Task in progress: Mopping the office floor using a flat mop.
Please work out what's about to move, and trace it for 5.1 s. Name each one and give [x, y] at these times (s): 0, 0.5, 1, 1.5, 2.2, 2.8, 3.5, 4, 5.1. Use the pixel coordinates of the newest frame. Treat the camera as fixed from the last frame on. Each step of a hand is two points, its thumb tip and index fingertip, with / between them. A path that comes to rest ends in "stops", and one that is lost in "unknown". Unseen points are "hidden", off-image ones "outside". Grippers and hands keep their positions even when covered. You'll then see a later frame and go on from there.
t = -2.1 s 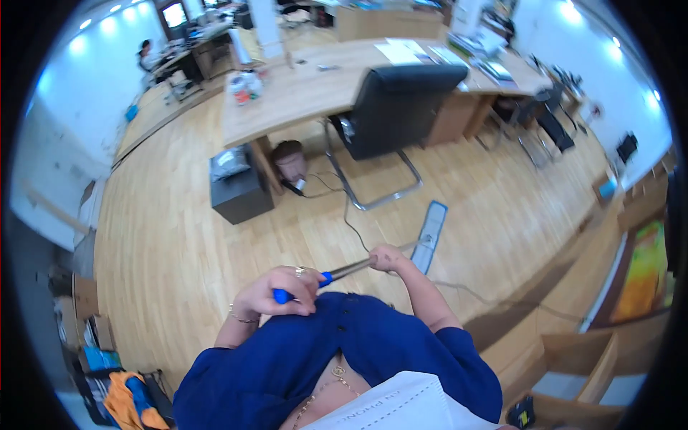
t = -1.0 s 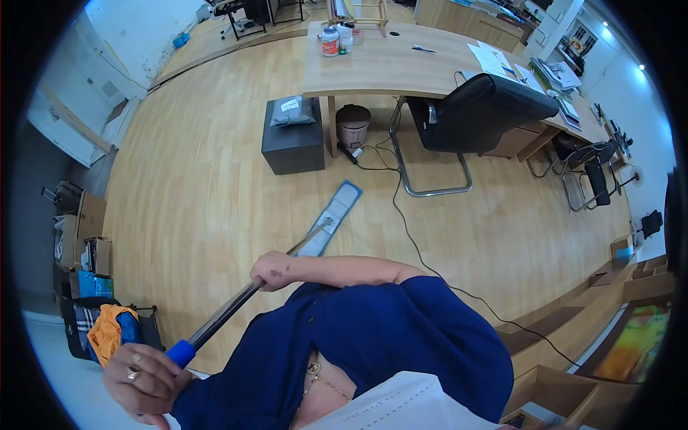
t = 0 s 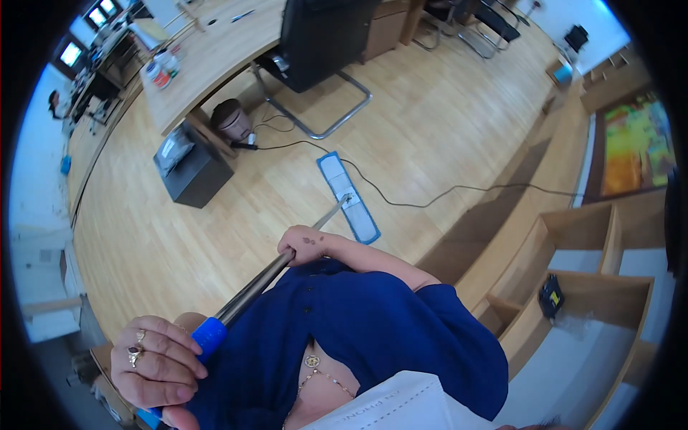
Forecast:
flat mop with blue grip and metal pole: [288, 256] [340, 286] [402, 273] [422, 273] [228, 258] [154, 260] [234, 302] [358, 347] [231, 350]
left hand: outside/[185, 395] outside/[199, 403] [287, 384]/[299, 325] [407, 345]/[375, 324] [84, 305]/[98, 313] [76, 315]/[79, 322] [166, 418]/[159, 404] outside [203, 404]/[193, 392]
right hand: [289, 262]/[297, 252] [317, 287]/[329, 280] [365, 260]/[370, 263] [379, 259]/[394, 260] [250, 257]/[265, 248] [186, 253]/[189, 247] [253, 257]/[257, 252] [278, 278]/[279, 271] [218, 282]/[214, 272]

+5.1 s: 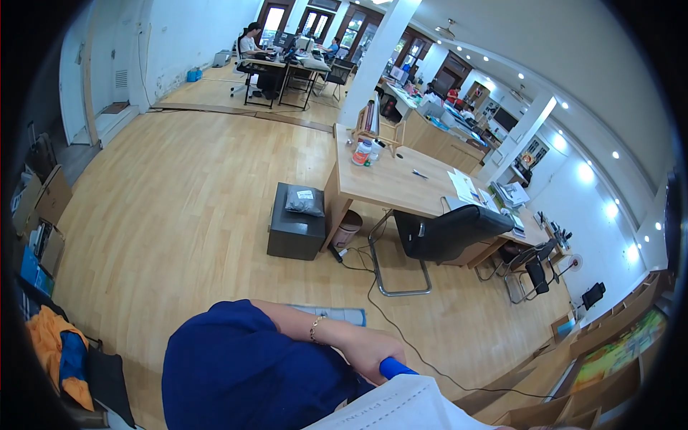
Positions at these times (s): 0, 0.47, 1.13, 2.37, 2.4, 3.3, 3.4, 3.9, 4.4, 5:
flat mop with blue grip and metal pole: [389, 368] [338, 301] [397, 325] [509, 335] [509, 334] [524, 303] [531, 297] [531, 274] [516, 265] [521, 260]
left hand: [384, 389]/[377, 376] [359, 340]/[356, 330] [371, 336]/[361, 330] [481, 353]/[480, 350] [483, 352]/[482, 349] [512, 315]/[514, 308] [528, 301]/[528, 299] [534, 289]/[535, 282] [527, 275]/[528, 274] [541, 253]/[543, 253]
right hand: [364, 324]/[357, 316] [398, 320]/[392, 300] [471, 376]/[468, 379] [569, 361]/[564, 369] [566, 360]/[561, 367] [535, 310]/[537, 314] [530, 305]/[533, 307] [525, 279]/[526, 279] [501, 276]/[501, 276] [500, 268]/[500, 266]

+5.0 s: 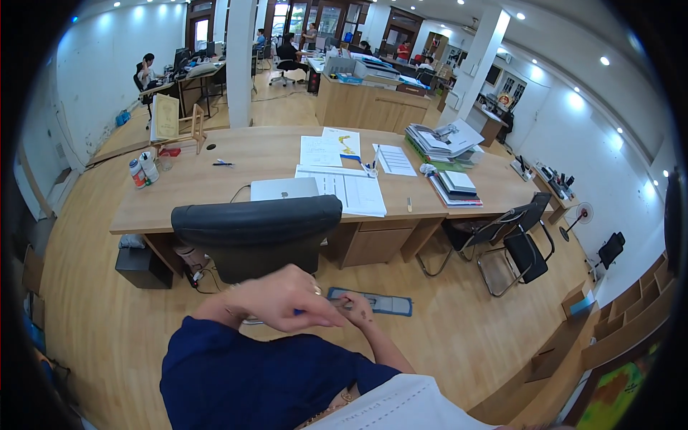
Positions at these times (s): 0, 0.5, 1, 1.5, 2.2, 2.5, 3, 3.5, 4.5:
flat mop with blue grip and metal pole: [344, 306] [366, 324] [433, 350] [448, 359] [457, 365] [467, 352] [469, 322] [504, 301] [511, 285]
left hand: [324, 324]/[338, 323] [377, 354]/[392, 351] [462, 365]/[469, 358] [481, 383]/[491, 374] [497, 392]/[484, 389] [505, 394]/[494, 390] [517, 371]/[511, 364] [537, 322]/[529, 318] [548, 295]/[542, 294]
right hand: [337, 307]/[341, 301] [353, 327]/[359, 324] [403, 327]/[411, 328] [422, 363]/[424, 365] [443, 371]/[445, 371] [433, 345]/[436, 345] [430, 321]/[434, 322] [472, 308]/[475, 310] [484, 289]/[485, 288]

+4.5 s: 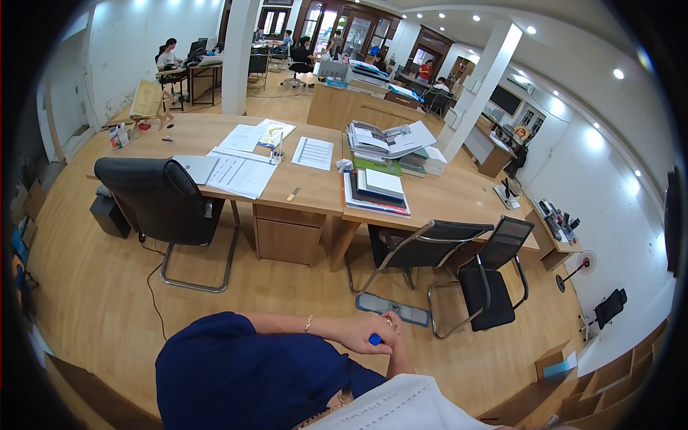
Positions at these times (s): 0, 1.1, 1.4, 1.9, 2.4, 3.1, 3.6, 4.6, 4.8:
flat mop with blue grip and metal pole: [387, 320] [386, 381] [395, 402] [381, 367] [320, 306] [367, 335] [424, 404] [437, 383] [426, 373]
left hand: [390, 354]/[380, 348] [383, 372]/[382, 366] [390, 394]/[392, 390] [371, 343]/[367, 339] [280, 306]/[274, 302] [333, 344]/[332, 333] [426, 419]/[433, 409] [432, 412]/[427, 404] [434, 413]/[425, 400]
right hand: [379, 319]/[381, 318] [380, 387]/[386, 396] [380, 412]/[388, 421] [371, 373]/[379, 381] [316, 315]/[324, 317] [348, 339]/[352, 341] [402, 403]/[405, 406] [421, 373]/[425, 378] [408, 358]/[410, 360]

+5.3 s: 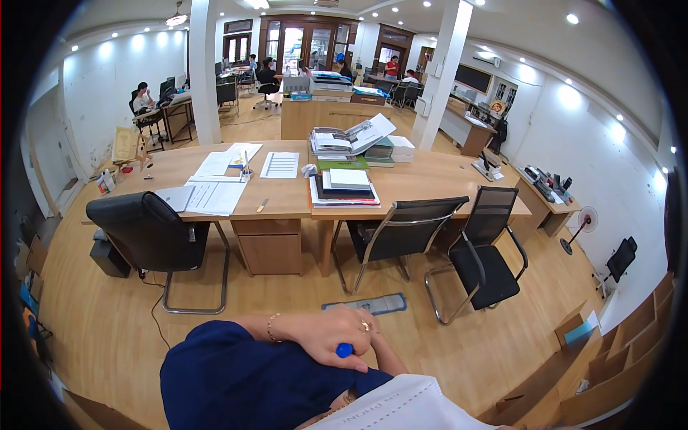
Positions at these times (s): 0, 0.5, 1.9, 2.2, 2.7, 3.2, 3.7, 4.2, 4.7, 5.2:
flat mop with blue grip and metal pole: [360, 319] [354, 287] [462, 316] [481, 324] [516, 325] [538, 334] [548, 336] [590, 316] [582, 341] [588, 325]
left hand: [365, 370]/[347, 353] [354, 331]/[342, 311] [455, 321]/[455, 318] [477, 327]/[476, 323] [523, 316]/[522, 313] [545, 325]/[544, 319] [555, 331]/[554, 325] [585, 341]/[584, 338] [564, 363]/[566, 362] [573, 348]/[573, 347]
right hand: [347, 319]/[350, 320] [356, 300]/[357, 301] [445, 319]/[450, 323] [466, 329]/[466, 330] [499, 335]/[498, 336] [518, 346]/[522, 348] [528, 348]/[533, 347] [594, 322]/[597, 317] [600, 333]/[598, 337] [610, 313]/[607, 322]

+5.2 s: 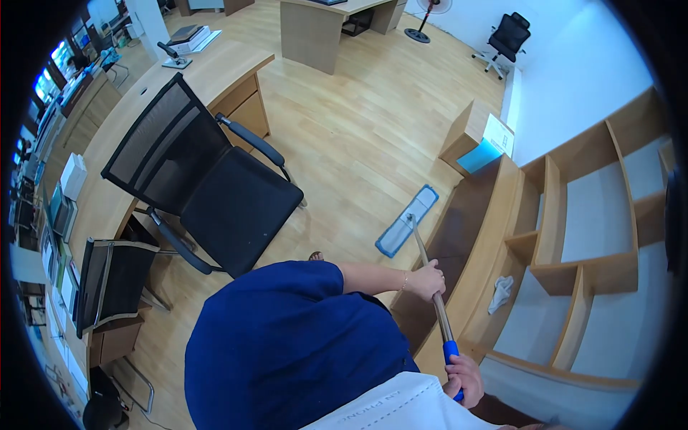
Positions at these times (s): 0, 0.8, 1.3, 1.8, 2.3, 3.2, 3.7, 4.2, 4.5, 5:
flat mop with blue grip and metal pole: [435, 292] [378, 170] [396, 156] [432, 152] [431, 127] [349, 69] [336, 49] [324, 40] [306, 36] [324, 20]
left hand: [430, 298]/[430, 296] [389, 188]/[379, 186] [394, 175]/[382, 177] [417, 168]/[409, 171] [423, 146]/[417, 148] [349, 92]/[345, 93] [329, 73]/[324, 72] [316, 64]/[315, 63] [299, 59]/[299, 56] [322, 42]/[321, 40]
right hand: [456, 375]/[453, 375] [429, 223]/[443, 214] [499, 180]/[496, 167] [524, 162]/[522, 164] [513, 137]/[511, 141] [406, 63]/[406, 61] [388, 33]/[388, 36] [366, 24]/[368, 24] [343, 22]/[344, 21] [352, 6]/[355, 7]

